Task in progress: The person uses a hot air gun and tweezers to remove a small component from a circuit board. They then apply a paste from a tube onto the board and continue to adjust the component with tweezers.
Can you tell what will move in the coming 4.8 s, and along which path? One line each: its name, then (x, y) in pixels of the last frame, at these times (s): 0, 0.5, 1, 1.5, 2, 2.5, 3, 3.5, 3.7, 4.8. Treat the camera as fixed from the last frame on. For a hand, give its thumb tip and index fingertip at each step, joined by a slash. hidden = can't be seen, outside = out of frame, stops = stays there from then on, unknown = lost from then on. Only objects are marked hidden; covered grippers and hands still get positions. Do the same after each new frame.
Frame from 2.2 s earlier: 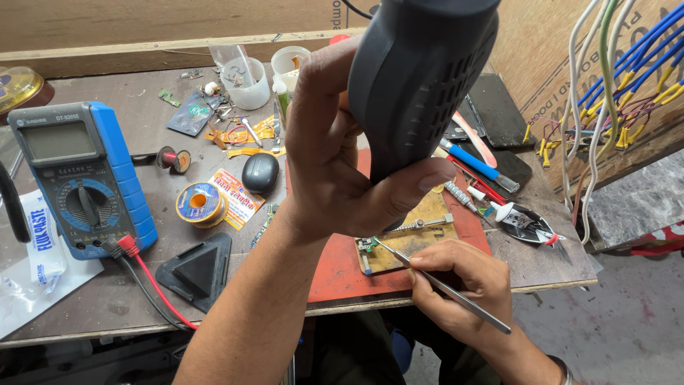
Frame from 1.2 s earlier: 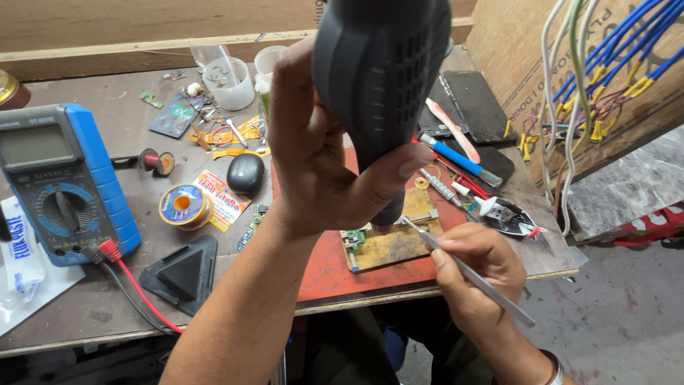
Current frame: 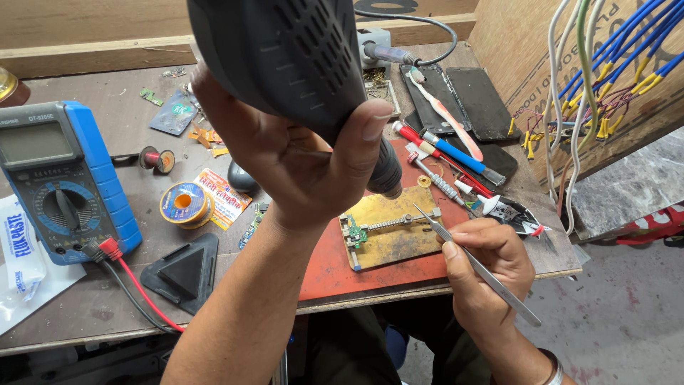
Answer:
black hot air gun: (305, 70) (302, 70) (293, 65) (292, 62) (281, 73) (269, 79) (252, 89) (232, 87) (243, 64) hidden
metal tweezers: (478, 266) (476, 266) (475, 269) (475, 268) (471, 270) (470, 269) (469, 269) (469, 270) (466, 268) (464, 286)
left hand: (376, 119)/(254, 58) (375, 117)/(255, 54) (369, 110)/(253, 43) (376, 107)/(305, 56) (372, 122)/(231, 58) (364, 137)/(183, 81) (354, 140)/(150, 115) (329, 130)/(151, 100) (330, 131)/(148, 97) (387, 175)/(300, 80)
right hand: (449, 245)/(462, 237) (447, 246)/(459, 240) (447, 247)/(458, 241) (447, 248)/(458, 241) (442, 248)/(455, 242) (442, 249)/(454, 242) (443, 248)/(455, 243) (441, 249)/(453, 242) (438, 249)/(450, 243) (437, 271)/(435, 252)

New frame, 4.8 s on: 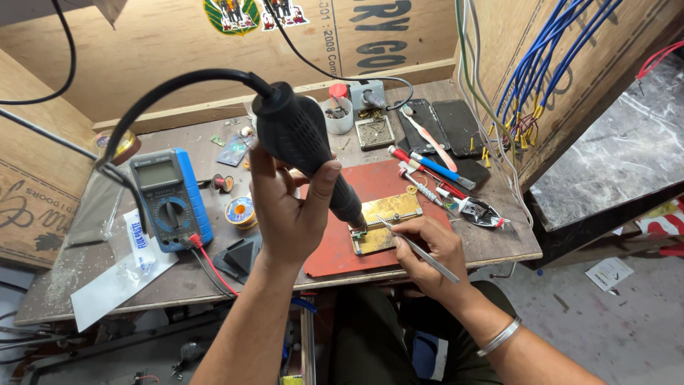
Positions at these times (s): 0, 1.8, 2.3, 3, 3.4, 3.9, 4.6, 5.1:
black hot air gun: (307, 150) hidden hidden outside outside hidden hidden hidden
metal tweezers: (418, 249) hidden hidden (400, 224) (421, 249) (426, 257) (428, 250) (433, 213)

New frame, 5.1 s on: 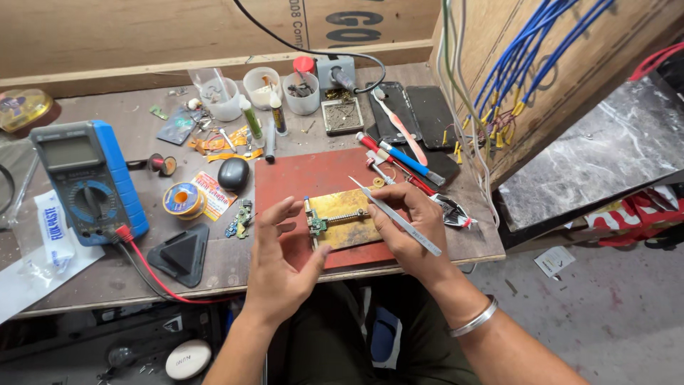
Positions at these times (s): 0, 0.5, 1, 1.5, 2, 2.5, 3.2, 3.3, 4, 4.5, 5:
metal tweezers: (395, 217) (384, 226) stops
left hand: (324, 248)/(290, 202) (323, 230)/(298, 186) (328, 238)/(298, 167) (324, 245)/(296, 162) stops
right hand: (373, 211)/(375, 199) (362, 222)/(363, 210) (357, 223)/(359, 216) (357, 223)/(358, 214) (351, 225)/(352, 220) (351, 225)/(351, 220) (349, 224)/(350, 219) (348, 224)/(350, 219) (347, 224)/(349, 218) (348, 223)/(350, 218) (350, 226)/(353, 223)

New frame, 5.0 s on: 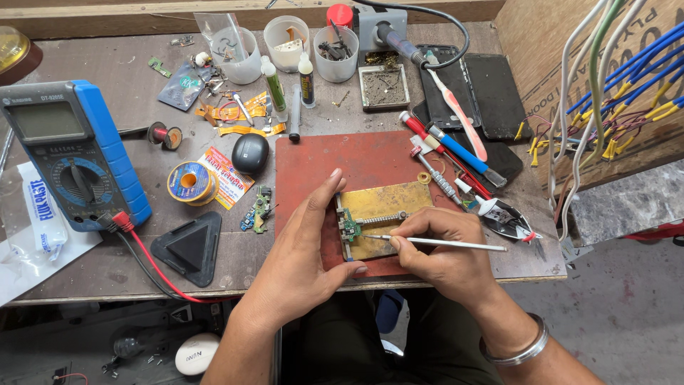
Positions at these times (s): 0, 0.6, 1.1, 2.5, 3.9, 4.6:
metal tweezers: (435, 242) (430, 240) (430, 241) (434, 264) (452, 244) (454, 245)
right hand: (395, 242)/(398, 238) (393, 239)/(394, 233) (392, 240)/(394, 232) (400, 265)/(398, 247) (423, 238)/(432, 225) (424, 241)/(431, 226)

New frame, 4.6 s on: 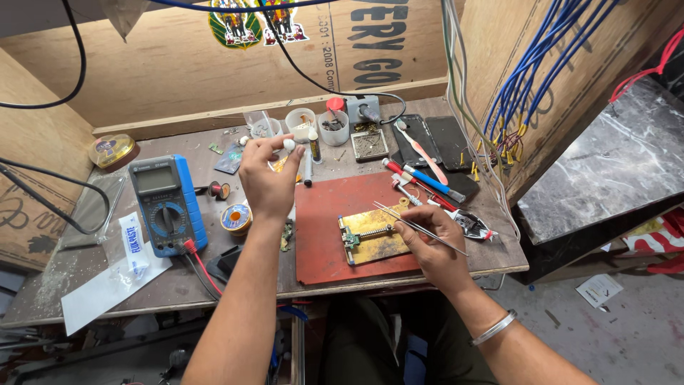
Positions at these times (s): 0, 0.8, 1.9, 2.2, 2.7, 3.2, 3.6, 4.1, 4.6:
metal tweezers: (421, 229) (404, 239) (393, 242) (393, 242) (393, 240) (398, 238) stops
green and white paste tube: (291, 148) (319, 194) (323, 198) (323, 198) (325, 200) stops
left hand: (302, 151)/(290, 139) (331, 211)/(338, 192) (333, 212)/(338, 191) (333, 213)/(338, 191) (336, 214)/(342, 196) (335, 221)/(346, 199) (335, 220)/(344, 201) (335, 218)/(344, 199) (330, 216)/(337, 197)
right hand: (399, 228)/(404, 217) (389, 237)/(386, 224) (378, 242)/(376, 230) (378, 241)/(376, 229) (378, 238)/(375, 226) (380, 236)/(378, 226) (381, 237)/(377, 228) (380, 241)/(377, 230) (384, 241)/(380, 232)

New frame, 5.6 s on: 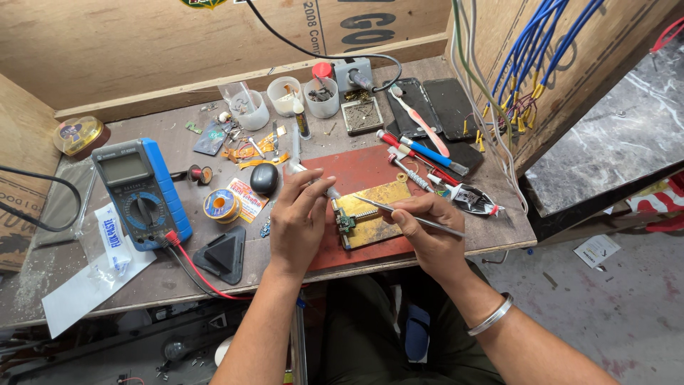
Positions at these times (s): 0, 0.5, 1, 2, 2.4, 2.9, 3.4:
green and white paste tube: (315, 181) (297, 153) (304, 136) (283, 137) (295, 155) (303, 152) (318, 167)
left hand: (323, 198)/(331, 179) (300, 168)/(310, 148) (303, 129)/(295, 117) (294, 140)/(271, 116) (293, 160)/(283, 133) (294, 168)/(282, 141) (316, 197)/(297, 165)

